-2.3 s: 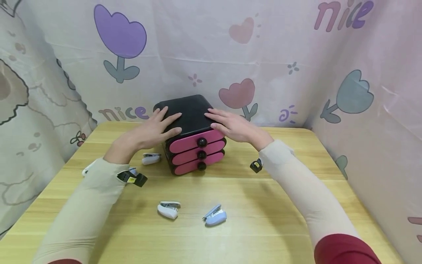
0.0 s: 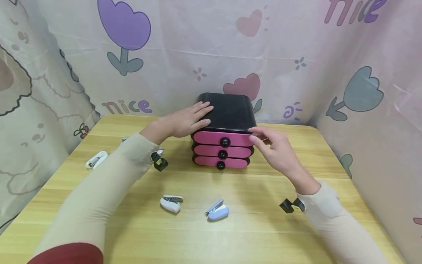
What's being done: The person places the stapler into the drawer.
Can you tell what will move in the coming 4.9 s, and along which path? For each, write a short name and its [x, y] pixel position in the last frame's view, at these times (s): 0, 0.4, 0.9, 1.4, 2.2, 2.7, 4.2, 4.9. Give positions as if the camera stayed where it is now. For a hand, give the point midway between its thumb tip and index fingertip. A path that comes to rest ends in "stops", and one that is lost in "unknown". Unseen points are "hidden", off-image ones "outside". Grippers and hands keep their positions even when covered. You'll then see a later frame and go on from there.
pink drawer with black knob: [225, 139] [225, 139] [225, 138] [226, 138] [227, 149] [227, 154] stops
right hand: [246, 135] [234, 147] [223, 144] [223, 143] [224, 163] [225, 175] [209, 220] [212, 220]

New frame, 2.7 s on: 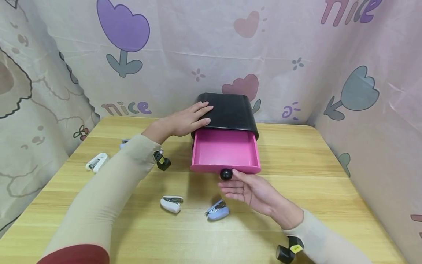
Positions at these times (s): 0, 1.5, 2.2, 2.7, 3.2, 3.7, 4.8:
light blue mini stapler: [218, 211] [216, 213] [218, 216] [220, 210] [228, 199] [237, 162] [237, 143]
right hand: [224, 175] [209, 219] [212, 220] [214, 215] [222, 201] [231, 165] [232, 147]

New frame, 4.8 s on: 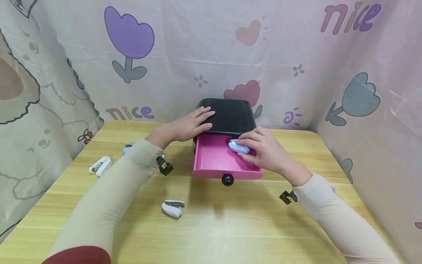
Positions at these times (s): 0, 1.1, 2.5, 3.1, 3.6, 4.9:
right hand: [234, 151] [241, 133] unknown

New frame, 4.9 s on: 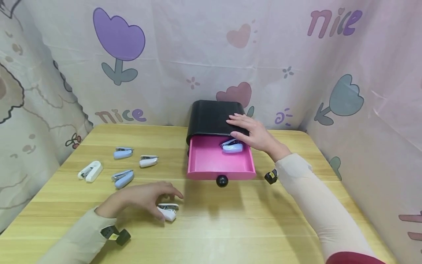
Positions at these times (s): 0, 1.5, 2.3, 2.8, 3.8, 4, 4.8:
white mini stapler: [167, 212] [164, 182] [183, 153] [203, 149] [213, 147] stops
left hand: [169, 212] [162, 185] [181, 155] [203, 152] [211, 149] [208, 147] [202, 149]

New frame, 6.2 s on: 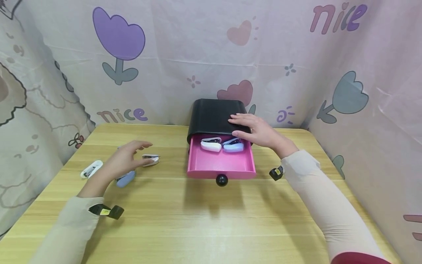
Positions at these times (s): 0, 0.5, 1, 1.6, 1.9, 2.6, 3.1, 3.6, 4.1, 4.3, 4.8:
white mini stapler: [150, 160] [150, 160] [150, 160] [150, 162] [151, 164] [150, 160] [155, 152] [175, 147] [198, 148] [203, 152] [211, 153]
left hand: [146, 153] [143, 157] [146, 161] [147, 163] [148, 165] [147, 161] [151, 152] [172, 149] [195, 151] [201, 155] [210, 156]

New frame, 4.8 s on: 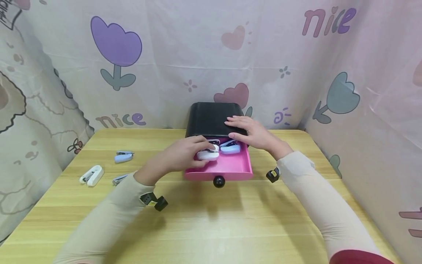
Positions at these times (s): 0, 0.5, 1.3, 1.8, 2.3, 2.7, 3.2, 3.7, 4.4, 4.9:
left hand: [207, 158] [205, 155] [202, 155] [197, 151] [176, 151] [160, 154] [140, 161] [128, 171] [124, 183] [122, 183]

